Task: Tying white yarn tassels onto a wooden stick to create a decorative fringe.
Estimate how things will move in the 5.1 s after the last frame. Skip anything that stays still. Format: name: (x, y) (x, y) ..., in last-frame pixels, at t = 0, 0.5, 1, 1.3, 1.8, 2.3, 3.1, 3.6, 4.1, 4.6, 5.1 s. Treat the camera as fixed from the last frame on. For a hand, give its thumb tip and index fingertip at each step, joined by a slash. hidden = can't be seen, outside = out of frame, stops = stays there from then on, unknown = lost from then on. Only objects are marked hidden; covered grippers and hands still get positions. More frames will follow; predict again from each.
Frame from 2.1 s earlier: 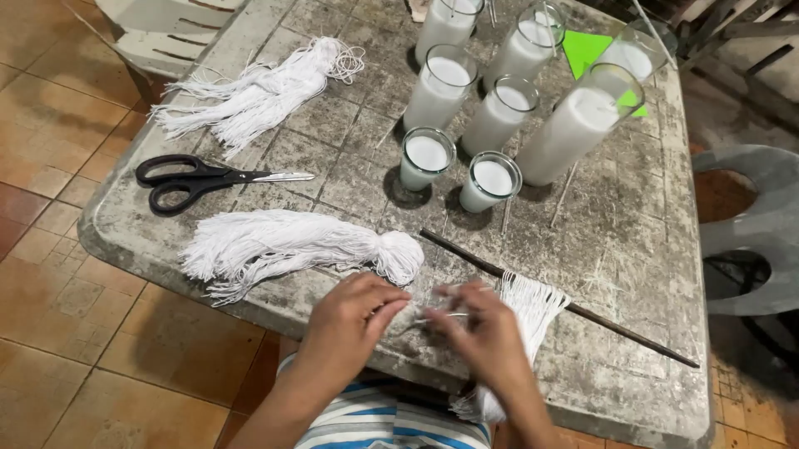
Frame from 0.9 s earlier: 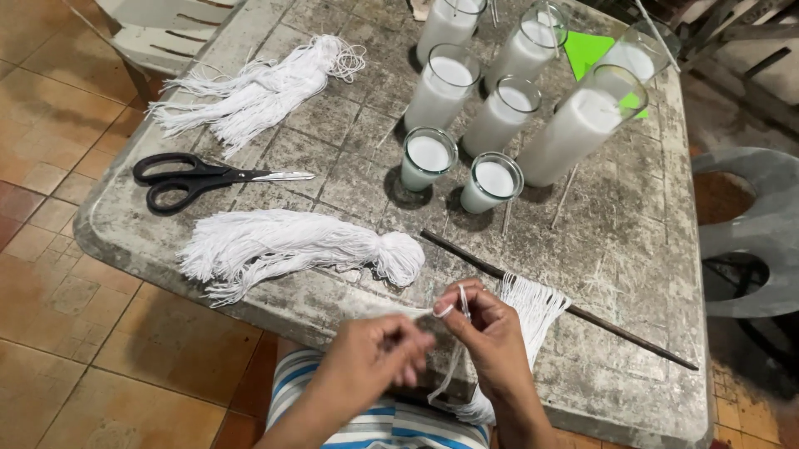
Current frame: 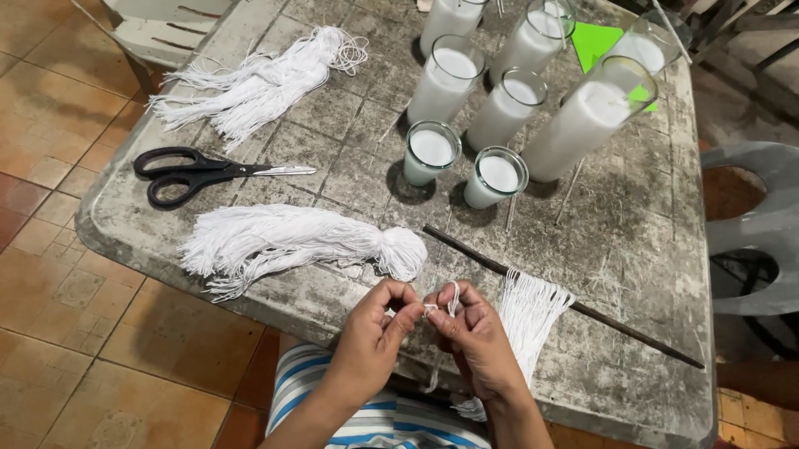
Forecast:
small bunch of white yarn strands: (446, 312) (450, 313) (428, 319) (437, 318) (438, 321) (439, 315) (455, 316) (438, 321) (443, 312) (546, 328) (439, 288)
left hand: (418, 305)/(416, 309) (428, 317)/(428, 307) (406, 302)/(405, 302) (399, 298)/(395, 299) (402, 306)/(399, 301) (413, 309)/(410, 298) (438, 324)/(430, 333) (435, 306)/(444, 299) (425, 321)/(427, 327) (366, 297)/(373, 313) (391, 264)/(396, 263)
right hand: (431, 315)/(444, 303) (438, 300)/(443, 306) (432, 305)/(438, 321) (433, 313)/(434, 318) (428, 317)/(427, 325) (430, 316)/(434, 315) (447, 301)/(451, 297) (457, 298)/(448, 298) (483, 284)/(477, 286) (663, 288)/(654, 292) (409, 273)/(415, 285)

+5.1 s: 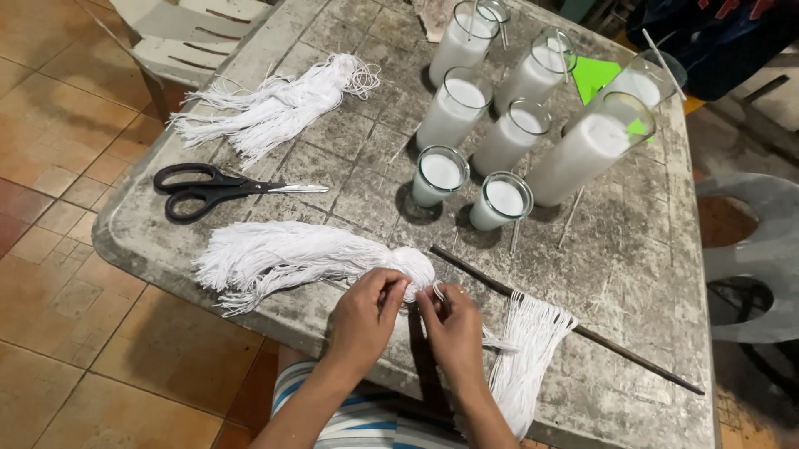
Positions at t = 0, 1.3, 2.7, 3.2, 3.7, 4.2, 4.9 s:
small bunch of white yarn strands: (447, 308) (564, 328) (425, 328) (421, 327) (425, 334) stops
left hand: (402, 284)/(406, 283) (401, 317)/(394, 322) (372, 322)/(369, 317) (373, 317)/(369, 305) (367, 297)/(374, 286) (400, 341)/(400, 341) (376, 310)/(393, 316)
right hand: (418, 292)/(423, 305) (568, 321)/(582, 322) (388, 328)/(397, 323) (386, 328)/(395, 323) (401, 342)/(396, 339) (407, 348)/(407, 353) (408, 351)/(412, 357)

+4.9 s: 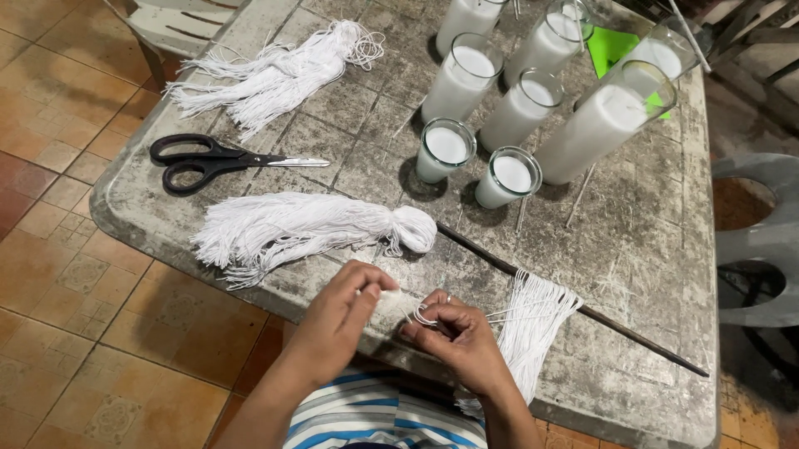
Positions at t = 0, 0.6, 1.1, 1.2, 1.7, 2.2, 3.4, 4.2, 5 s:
small bunch of white yarn strands: (424, 317) (484, 318) (465, 317) (463, 317) (462, 315) (478, 318) (435, 301) (468, 313) (457, 315)
left hand: (375, 286)/(393, 293) (425, 317)/(426, 280) (451, 305)/(448, 309) (451, 302)/(446, 307) (446, 303)/(444, 311) (458, 338)/(470, 308) (419, 332)/(425, 338) (446, 338)/(444, 336) (429, 310)/(427, 310)
right hand: (407, 329)/(411, 334) (474, 303)/(477, 324) (449, 325)/(449, 325) (446, 325)/(447, 325) (442, 323)/(447, 335) (486, 292)/(477, 299) (422, 304)/(420, 288) (449, 303)/(450, 298) (440, 311)/(440, 312)

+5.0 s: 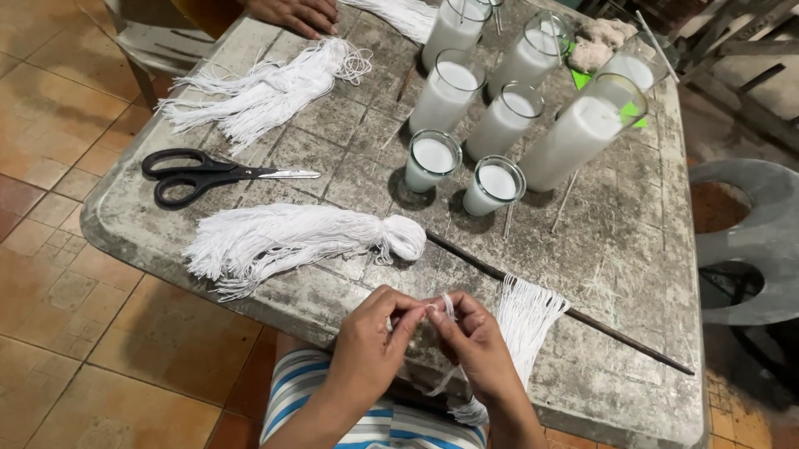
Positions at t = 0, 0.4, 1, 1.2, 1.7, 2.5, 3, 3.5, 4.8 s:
small bunch of white yarn strands: (448, 317) (439, 313) (430, 313) (428, 311) (439, 319) (440, 321) (428, 330) (449, 311) (452, 264)
left hand: (421, 312)/(419, 313) (413, 308)/(417, 308) (414, 306)/(415, 307) (406, 298)/(407, 304) (402, 299)/(400, 304) (417, 313)/(415, 317) (424, 319)/(432, 314) (414, 337)/(419, 357) (400, 258)/(405, 252)
right hand: (432, 314)/(432, 315) (432, 309)/(440, 321) (423, 310)/(429, 317) (427, 306)/(435, 321) (443, 303)/(433, 301) (444, 308)/(438, 306) (445, 290)/(421, 279) (498, 273)/(461, 258) (432, 253)/(433, 258)

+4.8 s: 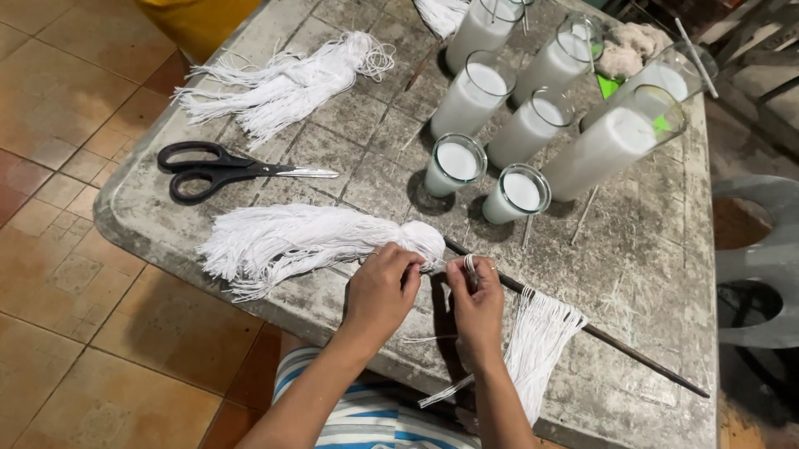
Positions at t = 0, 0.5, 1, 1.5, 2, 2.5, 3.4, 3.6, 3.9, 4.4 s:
small bunch of white yarn strands: (469, 277) (450, 421) (537, 317) (451, 314) (434, 303) (449, 318) (447, 319) (448, 320) (451, 321) (539, 306)
left hand: (415, 267)/(421, 262) (412, 257)/(414, 250) (391, 305)/(407, 300) (364, 312)/(367, 301) (369, 306)/(371, 299) (414, 308)/(413, 316) (413, 315)/(413, 317) (414, 314)/(415, 316) (409, 300)/(419, 290) (374, 311)/(379, 303)
right hand: (450, 264)/(450, 270) (486, 329)/(489, 339) (573, 306)/(575, 312) (411, 319)/(418, 303) (407, 305)/(414, 302) (419, 321)/(431, 318) (417, 323)/(432, 321) (417, 324)/(429, 322) (416, 327)/(431, 321) (555, 292)/(560, 297)

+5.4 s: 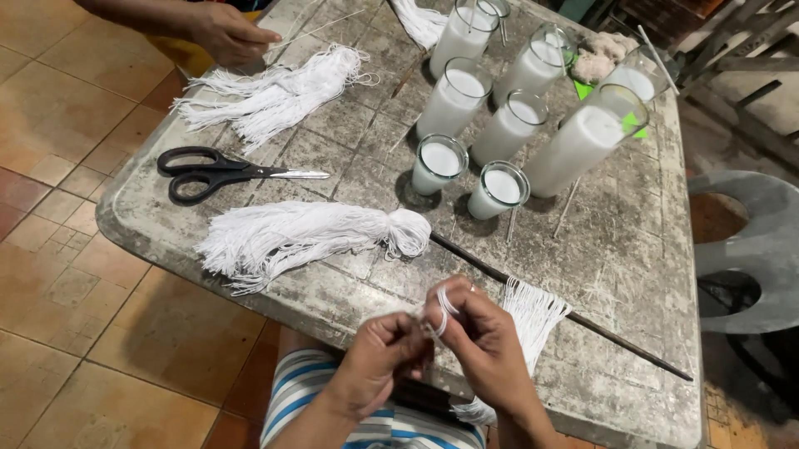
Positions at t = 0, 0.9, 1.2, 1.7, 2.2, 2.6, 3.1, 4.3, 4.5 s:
small bunch of white yarn strands: (441, 314) (458, 332) (456, 332) (451, 335) (439, 327) (443, 324) (450, 326) (462, 305) (441, 321)
left hand: (428, 338)/(420, 345) (439, 333)/(431, 320) (429, 308)/(424, 305) (434, 325)/(434, 306) (428, 321)/(427, 318) (405, 305)/(400, 286) (390, 295)/(384, 281) (430, 327)/(438, 347) (403, 321)/(408, 347)
right hand: (431, 313)/(430, 322) (443, 311)/(445, 306) (439, 321)/(446, 321) (447, 314)/(440, 327) (435, 311)/(436, 331) (427, 322)/(433, 331) (431, 318)/(429, 319) (527, 279)/(470, 271) (483, 325)/(475, 328)

